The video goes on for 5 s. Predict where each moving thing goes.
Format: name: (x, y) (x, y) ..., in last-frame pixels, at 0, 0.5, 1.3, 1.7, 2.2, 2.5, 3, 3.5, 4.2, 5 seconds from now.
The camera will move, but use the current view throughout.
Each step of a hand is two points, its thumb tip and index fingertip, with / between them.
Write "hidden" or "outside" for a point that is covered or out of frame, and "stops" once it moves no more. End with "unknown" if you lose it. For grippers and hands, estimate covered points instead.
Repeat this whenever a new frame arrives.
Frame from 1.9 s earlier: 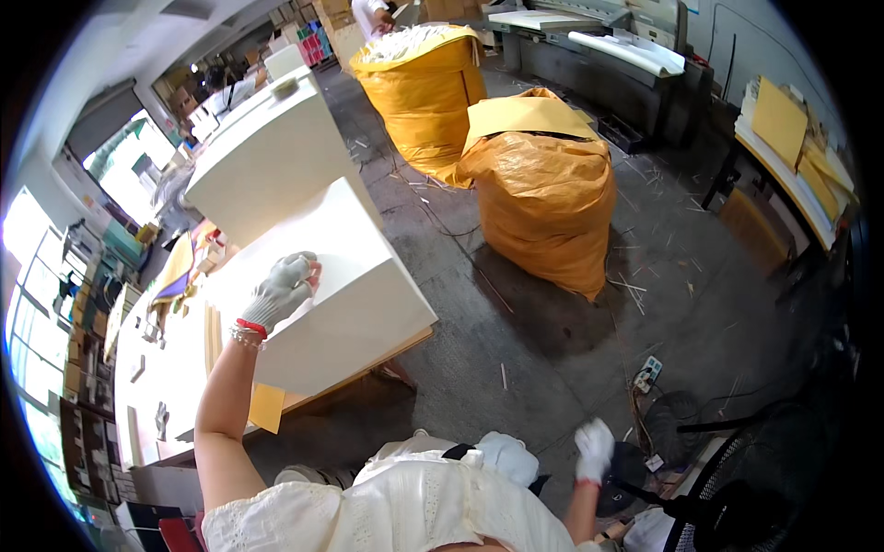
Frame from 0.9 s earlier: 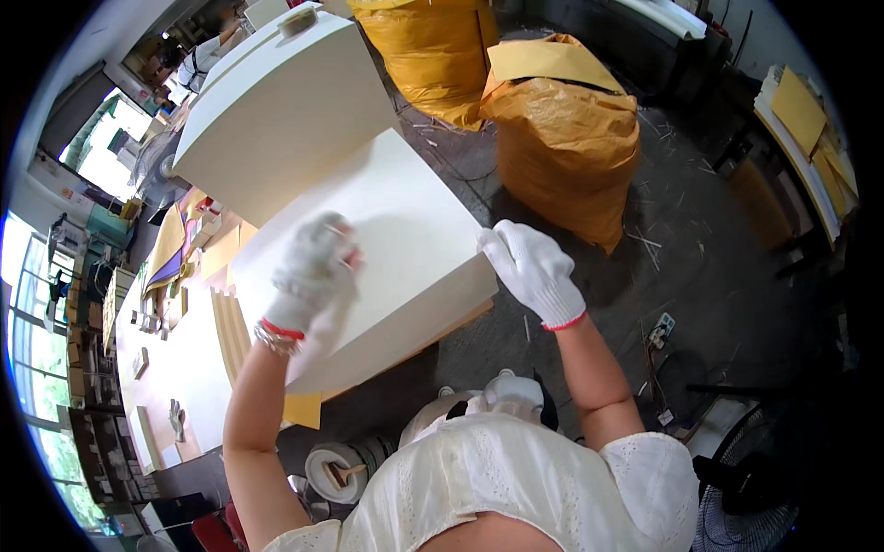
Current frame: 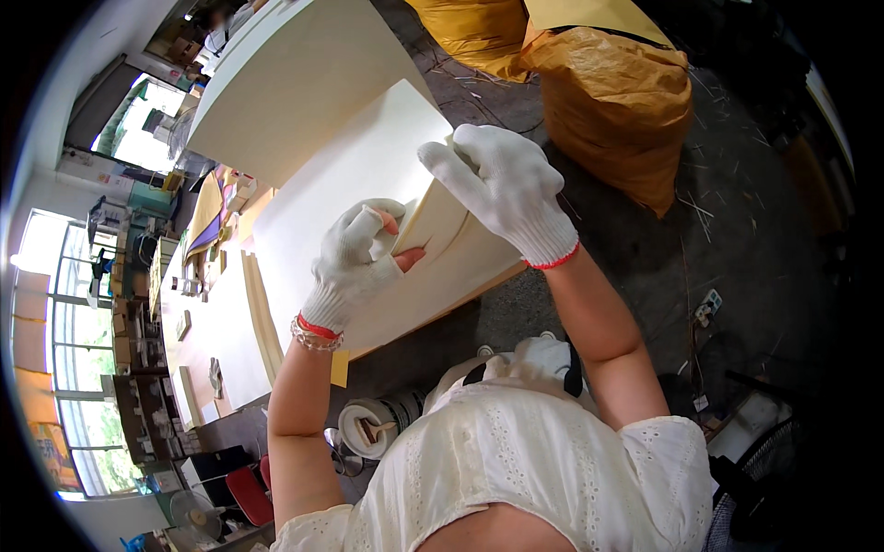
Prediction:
batch of white paper sheets: (352, 204) (353, 204) (356, 207) (364, 203) (359, 201) (351, 199) (173, 253) (175, 280) (171, 324) (249, 333)
yellow paper strip: hidden hidden hidden (427, 242) (427, 242) (427, 242) (239, 226) (217, 258) (252, 241) (275, 231)
left hand: (416, 256)/(387, 232) (407, 254)/(385, 231) (420, 254)/(388, 226) (403, 246)/(380, 217) (415, 252)/(393, 212) (417, 230)/(419, 194) (123, 308)/(105, 303) (116, 331)/(109, 328) (149, 299)/(119, 302) (247, 405)/(238, 392)
right hand: (437, 164)/(435, 156) (458, 176)/(429, 155) (430, 170)/(466, 173) (463, 175)/(485, 160) (476, 256)/(463, 221) (472, 217)/(464, 165) (341, 332)/(320, 315) (328, 359)/(306, 340) (266, 343)/(261, 315) (287, 386)/(265, 364)

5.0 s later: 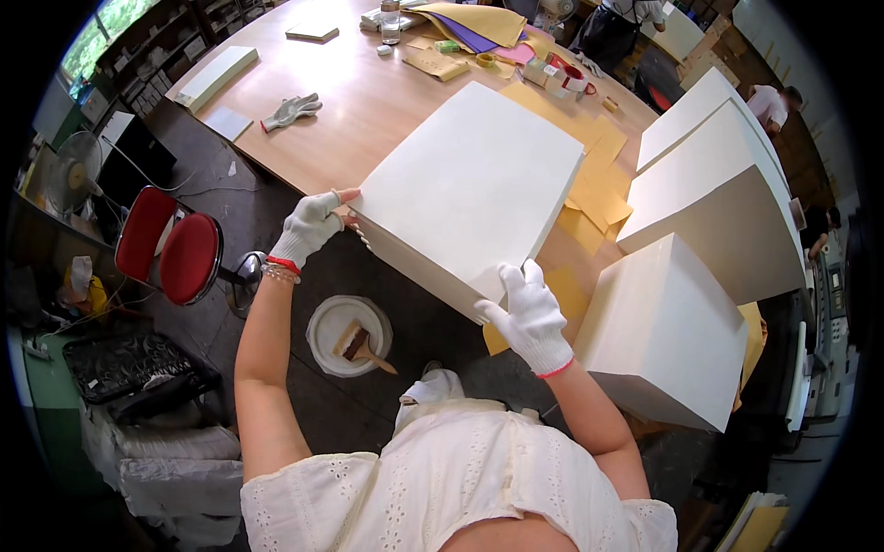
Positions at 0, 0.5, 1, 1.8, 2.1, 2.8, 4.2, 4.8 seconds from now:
batch of white paper sheets: (472, 186) (468, 183) (466, 181) (517, 193) stops
batch of white paper sheets: (691, 331) (691, 331) (691, 331) (691, 331) (692, 331) (696, 332) (693, 327) (627, 150)
single white paper sheet: hidden hidden hidden (712, 282) (722, 357) hidden hidden hidden
left hand: (342, 214)/(355, 191) (342, 205)/(350, 193) (333, 206)/(339, 189) (468, 206)/(491, 172) (683, 378)/(695, 384) (688, 398)/(706, 389) (706, 391)/(730, 386) (681, 153)/(663, 109)
right hand: (482, 307)/(504, 267) (482, 304)/(503, 266) (468, 300)/(491, 268) (633, 344)/(653, 336) (713, 418)/(721, 413) (740, 399)/(733, 398) (705, 411)/(718, 398) (611, 375)/(632, 352)

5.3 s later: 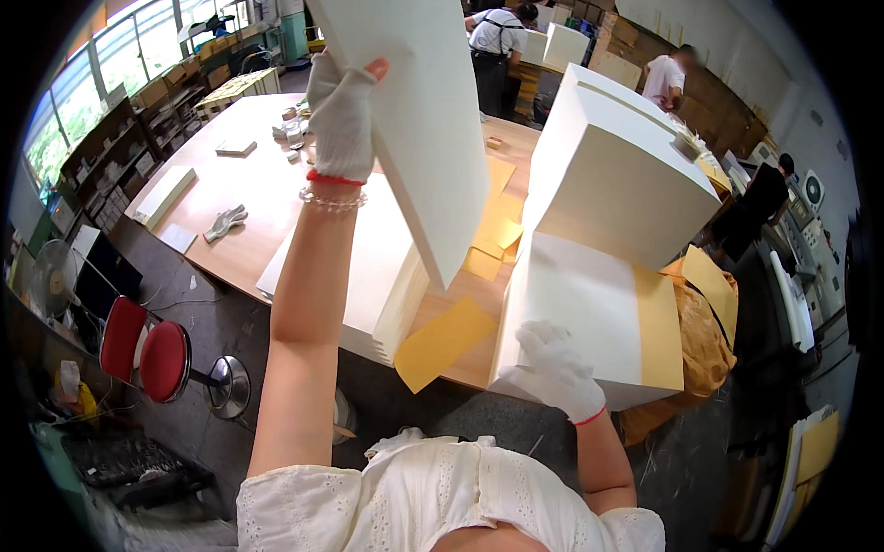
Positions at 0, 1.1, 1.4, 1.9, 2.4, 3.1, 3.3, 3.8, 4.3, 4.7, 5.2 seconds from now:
batch of white paper sheets: (421, 117) (373, 254) (368, 252) (356, 250) (356, 250) (366, 232) stops
batch of white paper sheets: (594, 310) (594, 310) (594, 310) (594, 310) (594, 310) (594, 310) (594, 310) (594, 310) (594, 310) (605, 326) (624, 321)
yellow paper strip: (659, 327) (659, 327) (659, 327) (659, 327) (659, 327) (659, 327) (659, 327) (647, 308) (435, 243) hidden hidden
left hand: (377, 61)/(364, 49) (322, 215)/(317, 209) (328, 204)/(323, 200) (270, 297)/(275, 276) (265, 292)/(274, 281) (429, 301)/(443, 284) (637, 383)/(635, 361) (620, 333)/(614, 330) (428, 252)/(416, 239) (577, 312)/(602, 313) (618, 374)/(632, 354)
right hand: (506, 372)/(524, 326) (387, 299)/(418, 284) (382, 300)/(409, 297) (382, 340)/(389, 299) (384, 343)/(391, 305) (491, 411)/(497, 383) (572, 418)/(579, 400) (619, 411)/(620, 398) (647, 409)/(642, 409) (667, 380)/(667, 388) (703, 367)/(695, 370)

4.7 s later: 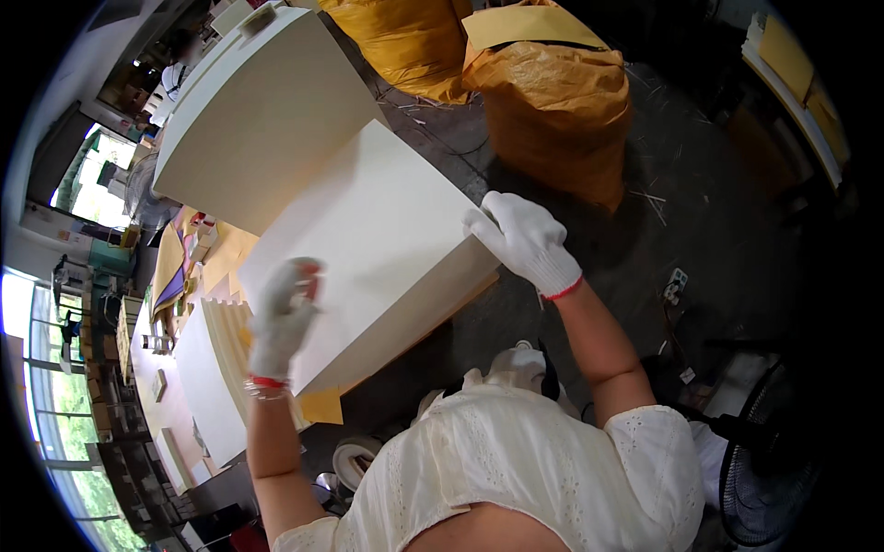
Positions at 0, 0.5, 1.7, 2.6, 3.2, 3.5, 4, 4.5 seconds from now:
batch of white paper sheets: (359, 248) (347, 241) (421, 170) (421, 170) (395, 186) (363, 214) (378, 201) (384, 197)
left hand: (300, 297)/(316, 270) (396, 290)/(381, 261) (443, 240)/(459, 225) (439, 246)/(454, 224) (390, 206)/(407, 123) (412, 254)/(427, 176) (399, 255)/(408, 248) (391, 257)/(411, 241)
right hand: (471, 217)/(492, 217) (452, 188)/(465, 190) (537, 265)/(527, 269) (535, 279)/(529, 279) (468, 249)/(458, 233) (464, 229)/(452, 224) (473, 233)/(482, 225) (458, 212)/(461, 217)

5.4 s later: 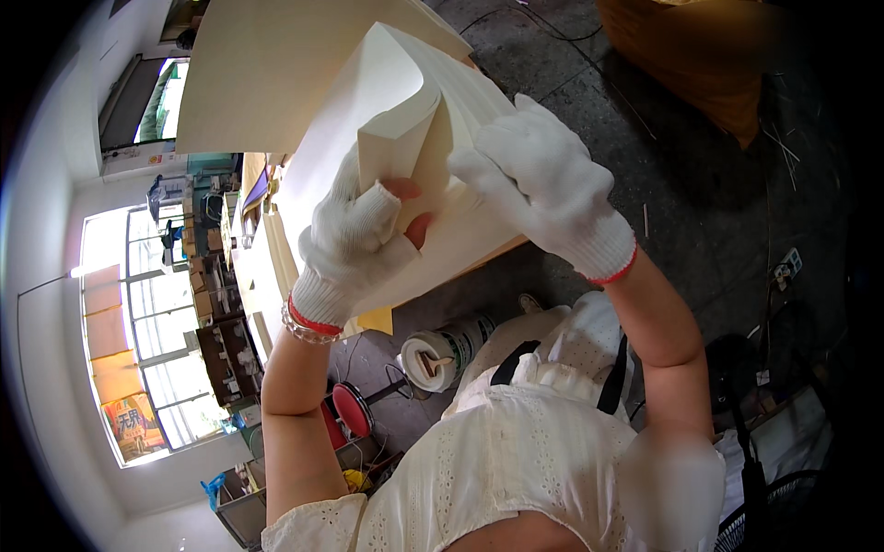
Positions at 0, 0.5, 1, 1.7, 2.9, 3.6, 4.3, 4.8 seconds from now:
batch of white paper sheets: (352, 145) (367, 126) (373, 105) (376, 106) (357, 165) (176, 312) (151, 364) (271, 309)
left hand: (416, 215)/(407, 198) (441, 194)/(418, 206) (437, 197)/(427, 201) (446, 199)/(436, 208) (423, 231)/(395, 155) (172, 366)/(161, 363) (164, 383)/(144, 396) (226, 297)/(218, 291)
right hand: (470, 162)/(481, 165) (533, 181)/(521, 160) (536, 184)/(521, 163) (532, 183)/(519, 160) (492, 224)/(440, 186) (375, 257)/(364, 236) (288, 275)/(269, 308) (288, 305)/(290, 293)

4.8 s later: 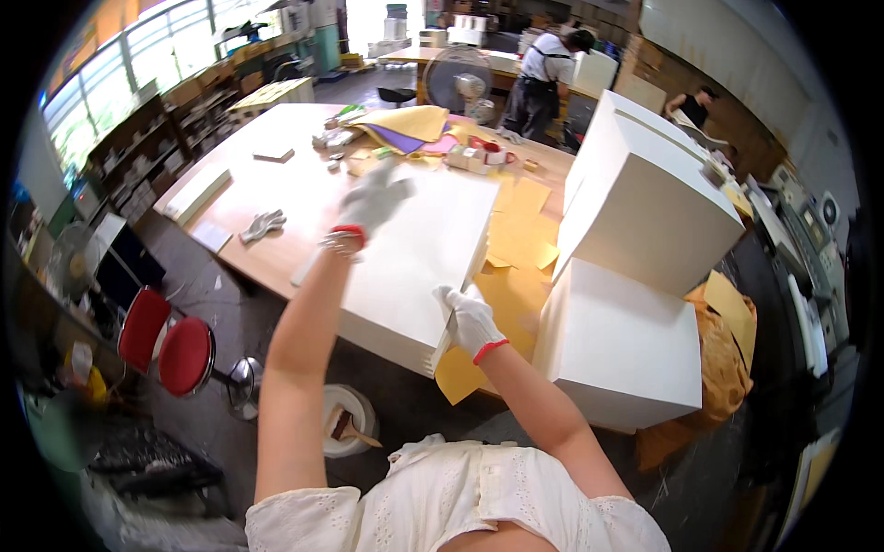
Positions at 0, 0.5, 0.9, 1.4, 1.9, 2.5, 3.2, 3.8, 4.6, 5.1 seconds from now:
batch of white paper sheets: (407, 255) (416, 262) (407, 266) (385, 252) (377, 250) (377, 255) (373, 252) (378, 252) (417, 245) (529, 271)
left hand: (407, 183)/(396, 160) (374, 208)/(369, 207) (375, 212)/(370, 207) (307, 295)/(313, 274) (307, 290)/(313, 273) (311, 291)/(315, 274) (302, 292)/(312, 277) (302, 291)/(311, 280) (315, 320)/(330, 299) (576, 378)/(592, 369)
right hand: (443, 285)/(444, 277) (448, 291)/(463, 297) (454, 297)/(461, 296) (451, 270)/(463, 256) (424, 341)/(439, 298) (429, 348)/(439, 302) (429, 347)/(439, 300) (429, 349)/(438, 306) (421, 374)/(428, 322) (699, 408)/(699, 403)

